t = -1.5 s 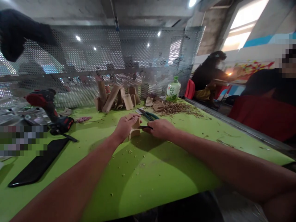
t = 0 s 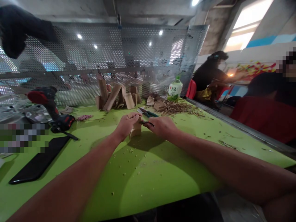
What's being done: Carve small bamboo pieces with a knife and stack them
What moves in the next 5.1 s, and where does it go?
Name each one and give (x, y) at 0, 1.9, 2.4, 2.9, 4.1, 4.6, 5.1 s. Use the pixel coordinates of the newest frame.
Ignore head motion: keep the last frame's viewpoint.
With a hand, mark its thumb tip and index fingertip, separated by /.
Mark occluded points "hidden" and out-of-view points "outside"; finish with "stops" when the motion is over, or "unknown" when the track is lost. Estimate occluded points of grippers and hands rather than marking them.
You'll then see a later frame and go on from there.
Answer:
orange-handled utility knife: (149, 123) hidden hidden (188, 94) (148, 126) (149, 125) (150, 123)
left hand: (141, 115)/(142, 117) (140, 116)/(142, 117) (140, 117)/(143, 118) (140, 117)/(142, 117) (139, 115)/(141, 115) (136, 117)/(136, 114) (136, 128)/(136, 128)

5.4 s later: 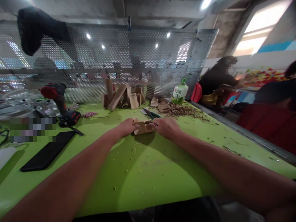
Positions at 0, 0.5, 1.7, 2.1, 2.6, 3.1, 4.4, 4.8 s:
right hand: (151, 124)/(155, 127) (149, 127)/(155, 129) (148, 126)/(154, 130) (148, 129)/(153, 132) (148, 126)/(155, 130) (148, 130)/(153, 134) (149, 127)/(157, 131) (148, 128)/(155, 132)

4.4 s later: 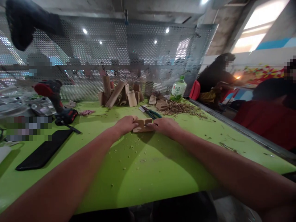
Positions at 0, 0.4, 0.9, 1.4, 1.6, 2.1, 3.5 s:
long split bamboo slat: (115, 94) (115, 94) (115, 94) (115, 94) (115, 94) (115, 94) (124, 108)
left hand: (137, 125)/(138, 124) (137, 125)/(138, 124) (137, 126)/(138, 125) (137, 126)/(138, 125) (137, 126)/(138, 125) (138, 126)/(138, 126) (123, 112)/(126, 104)

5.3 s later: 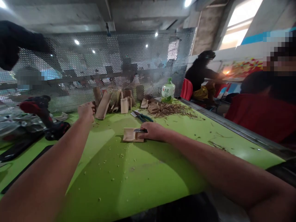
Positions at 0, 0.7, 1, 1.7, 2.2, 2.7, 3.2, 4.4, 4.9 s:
orange-handled utility knife: (143, 130) (144, 128) (145, 124) (142, 128) (141, 131) (142, 129) (141, 129) (145, 129) (144, 133)
left hand: (95, 104)/(98, 103) (127, 135)/(128, 135) (127, 135)/(127, 134) (128, 135)/(130, 134) (128, 136)/(129, 136) (128, 136)/(129, 136) (127, 136)/(129, 136) (128, 129)/(129, 125) (127, 124)/(129, 114)
right hand: (138, 137)/(142, 133) (139, 134)/(140, 126) (139, 126)/(143, 127) (140, 130)/(144, 132) (137, 134)/(138, 133) (139, 131)/(143, 132) (138, 131)/(143, 133) (140, 135)/(144, 134) (140, 139)/(142, 139)

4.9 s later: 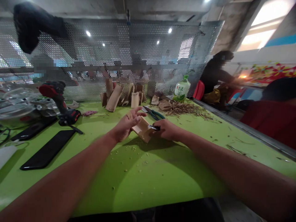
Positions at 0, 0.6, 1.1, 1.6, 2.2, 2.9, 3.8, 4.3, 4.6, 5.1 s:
short curved bamboo piece: (142, 129) (144, 126) (138, 121) (140, 127) (143, 131) stops
orange-handled utility knife: (156, 128) (157, 126) (157, 128) (158, 125) (154, 123) (152, 126) (153, 124) (151, 126) stops
left hand: (142, 117)/(142, 107) (144, 120)/(145, 113) (135, 116)/(135, 113) (137, 127)/(137, 123) (139, 128)/(141, 128) stops
right hand: (152, 135)/(153, 135) (151, 132)/(153, 133) (156, 133)/(154, 130) (152, 129)/(152, 127) (152, 125)/(151, 126) (150, 127)/(150, 129) (150, 125)/(154, 128) (150, 128)/(150, 129) (151, 126)/(154, 129) (150, 127)/(154, 130)

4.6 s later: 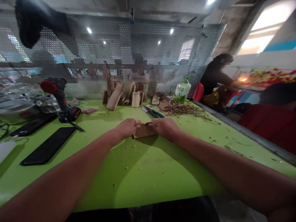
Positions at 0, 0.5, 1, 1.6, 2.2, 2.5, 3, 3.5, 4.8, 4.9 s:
orange-handled utility knife: (152, 123) (151, 123) (152, 128) (152, 126) (151, 127) (151, 127) (154, 125) (154, 129) stops
right hand: (151, 125)/(154, 129) (151, 126)/(154, 129) (149, 129)/(151, 132) (149, 127)/(150, 128) (151, 128)/(151, 129) (151, 128)/(152, 130) (151, 126)/(153, 128) (153, 131)/(156, 135) (153, 130)/(155, 132) (152, 130)/(155, 133)

